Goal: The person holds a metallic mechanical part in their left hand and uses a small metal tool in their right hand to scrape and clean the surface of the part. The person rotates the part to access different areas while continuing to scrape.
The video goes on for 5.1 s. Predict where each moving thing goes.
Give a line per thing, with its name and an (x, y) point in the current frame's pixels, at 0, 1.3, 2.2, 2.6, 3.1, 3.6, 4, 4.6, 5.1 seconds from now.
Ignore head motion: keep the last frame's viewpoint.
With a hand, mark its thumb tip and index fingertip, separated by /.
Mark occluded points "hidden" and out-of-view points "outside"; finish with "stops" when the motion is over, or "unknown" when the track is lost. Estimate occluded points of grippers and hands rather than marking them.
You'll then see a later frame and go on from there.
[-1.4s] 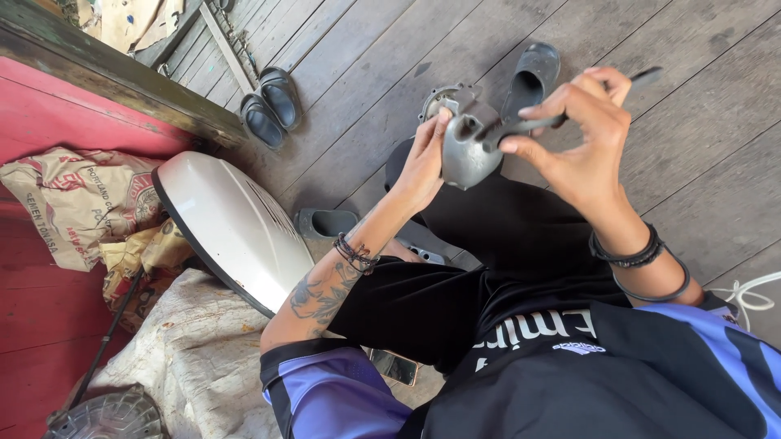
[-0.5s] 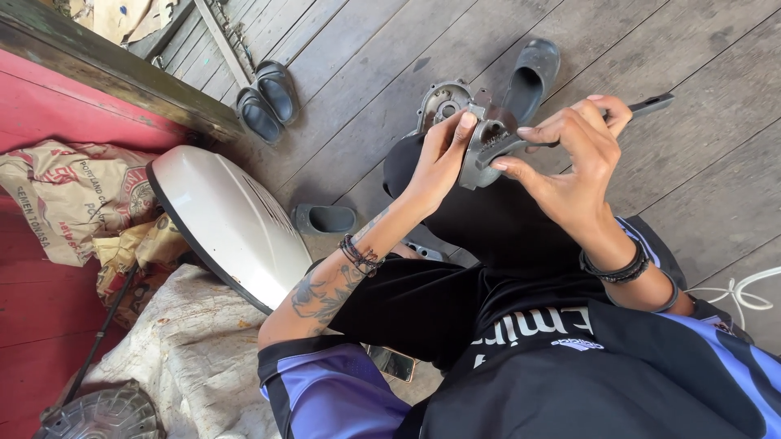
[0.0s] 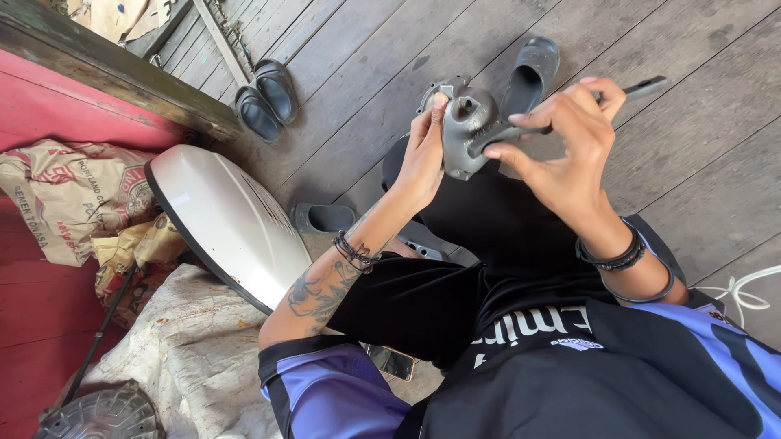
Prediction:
grey cast metal engine part: (467, 132) (446, 129) (456, 133) (465, 146) (470, 148) (479, 161) (478, 162) (487, 169) (488, 168)
long thin dark scraping tool: (567, 115) (542, 138) (538, 144) (558, 136) (564, 131) (581, 103) (579, 96) (568, 111) (591, 90)
left hand: (444, 96)/(467, 131) (405, 87)/(470, 100) (420, 91)/(478, 110) (440, 106)/(433, 142) (448, 114)/(435, 144) (463, 125)/(447, 157) (459, 123)/(458, 157) (461, 128)/(495, 152) (461, 130)/(499, 139)
right hand: (480, 151)/(515, 125) (473, 178)/(502, 148) (479, 189)/(504, 166) (493, 186)/(516, 156) (495, 181)/(518, 154) (498, 157)/(528, 127) (498, 146)/(529, 122) (499, 158)/(523, 133) (510, 131)/(542, 112)

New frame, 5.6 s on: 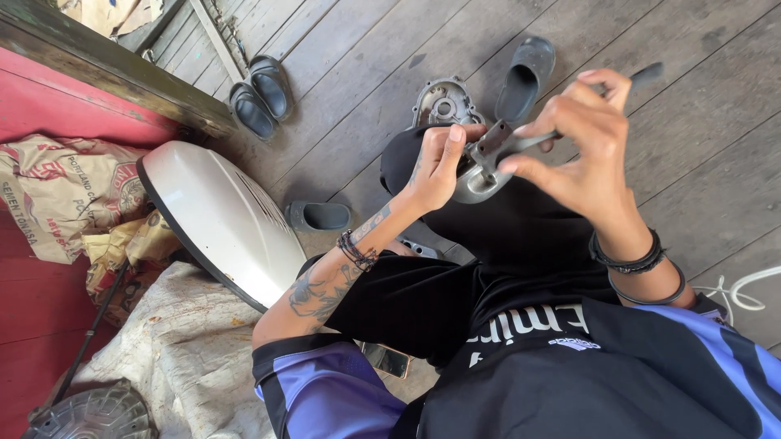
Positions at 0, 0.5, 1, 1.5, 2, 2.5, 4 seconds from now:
long thin dark scraping tool: (570, 119) (578, 106) (587, 100) (567, 117) (555, 131) (564, 123) (565, 123)
left hand: (458, 126)/(484, 160) (453, 124)/(482, 152) (457, 126)/(492, 144) (453, 122)/(487, 144) (461, 125)/(474, 164) (466, 123)/(481, 161) (467, 123)/(456, 162)
right hand: (499, 171)/(525, 144) (501, 162)/(530, 129) (507, 145)/(535, 122) (493, 171)/(518, 139) (480, 193)/(505, 160) (500, 162)/(521, 138) (485, 179)/(512, 148)

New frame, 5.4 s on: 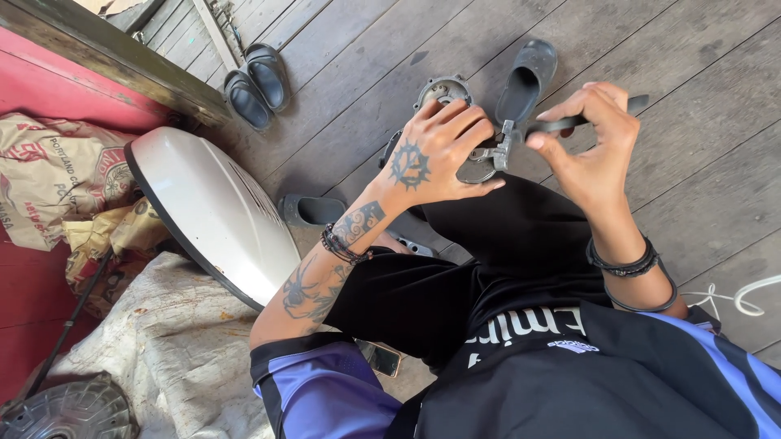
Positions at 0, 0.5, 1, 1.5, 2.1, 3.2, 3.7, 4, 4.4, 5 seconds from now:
grey cast metal engine part: (483, 157) (486, 160) (478, 154) (481, 159) (485, 158) (490, 141) stops
long thin dark scraping tool: (578, 118) (566, 139) (550, 142) (568, 117) (557, 134) (538, 146) (522, 150) (528, 144) (521, 149) (522, 150)
left hand: (505, 180)/(484, 140) (502, 175)/(490, 134) (506, 168)/(477, 136) (499, 172)/(484, 139) (500, 168)/(485, 138) stops
right hand: (522, 146)/(543, 122) (517, 176)/(533, 147) (517, 172)/(530, 150) (530, 140)/(545, 123) (518, 165)/(531, 142) (538, 146)/(544, 150) (521, 152)/(533, 153) (529, 147)/(540, 149) (520, 155)/(531, 158) (523, 159)/(535, 160)

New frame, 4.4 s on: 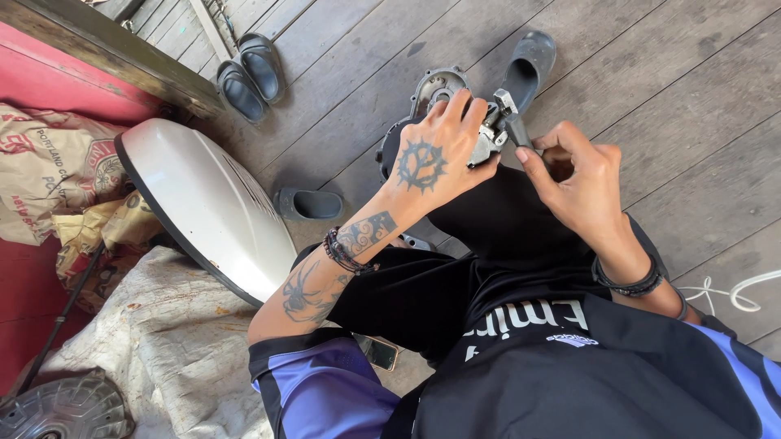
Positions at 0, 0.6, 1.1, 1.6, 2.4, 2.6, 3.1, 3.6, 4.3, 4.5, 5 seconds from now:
long thin dark scraping tool: (522, 141) (524, 142) (532, 127) (623, 103) (613, 105) (640, 95) (605, 128) (592, 125) (596, 116) (630, 95) (621, 96)
right hand: (521, 148)/(532, 150) (524, 151)/(536, 153) (528, 135)/(542, 136) (552, 111)/(565, 102) (524, 138)/(540, 123) (552, 111)/(571, 95) (544, 139)/(558, 133) (536, 143)/(553, 135) (535, 154)/(548, 134) (534, 133)/(561, 109) (519, 121)/(550, 102)

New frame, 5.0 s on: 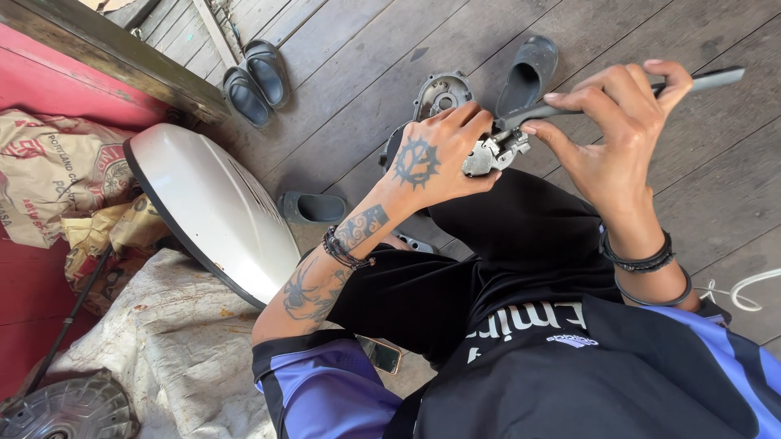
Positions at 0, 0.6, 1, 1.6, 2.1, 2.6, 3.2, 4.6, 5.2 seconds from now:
long thin dark scraping tool: (620, 99) (607, 114) (615, 105) (538, 136) (534, 130) (533, 131) (539, 123) (531, 131) (527, 133)
right hand: (520, 125)/(550, 105) (511, 143)/(542, 125) (515, 133)/(547, 117) (535, 138)/(552, 154) (530, 133)/(553, 153) (528, 134)/(552, 154) (537, 125)/(556, 147) (529, 138)/(544, 146) (525, 143)/(540, 149)

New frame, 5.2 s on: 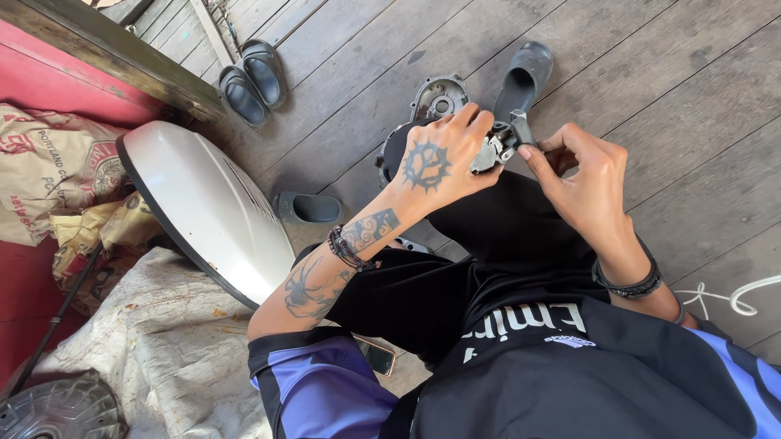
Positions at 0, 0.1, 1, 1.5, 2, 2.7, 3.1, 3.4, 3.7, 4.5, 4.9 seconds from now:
grey cast metal engine part: (493, 144) (493, 144) (481, 134) (479, 139) (478, 131) (474, 135) (475, 134) (474, 133) (475, 129) (458, 120) (462, 123)
long thin dark scraping tool: (526, 135) (526, 135) (520, 151) (509, 141) (515, 147) (501, 141) (499, 142) (498, 144) (497, 138) (500, 146) (482, 156)
left hand: (493, 169)/(481, 138) (493, 169)/(481, 138) (480, 161)/(474, 122) (481, 160)/(489, 110) (482, 148)/(483, 103) (478, 141)/(480, 105) (478, 142)/(479, 103) (478, 144)/(480, 103) (482, 146)/(480, 104) (454, 158)/(450, 106) (458, 149)/(446, 108)
right hand: (523, 144)/(538, 151) (523, 144)/(538, 151) (523, 159)/(530, 158) (509, 150)/(522, 150) (519, 164)/(529, 163) (503, 155)/(514, 157) (501, 158)/(513, 160) (503, 162)/(513, 165) (501, 158)/(517, 157) (502, 160)/(509, 159) (484, 170)/(493, 168)

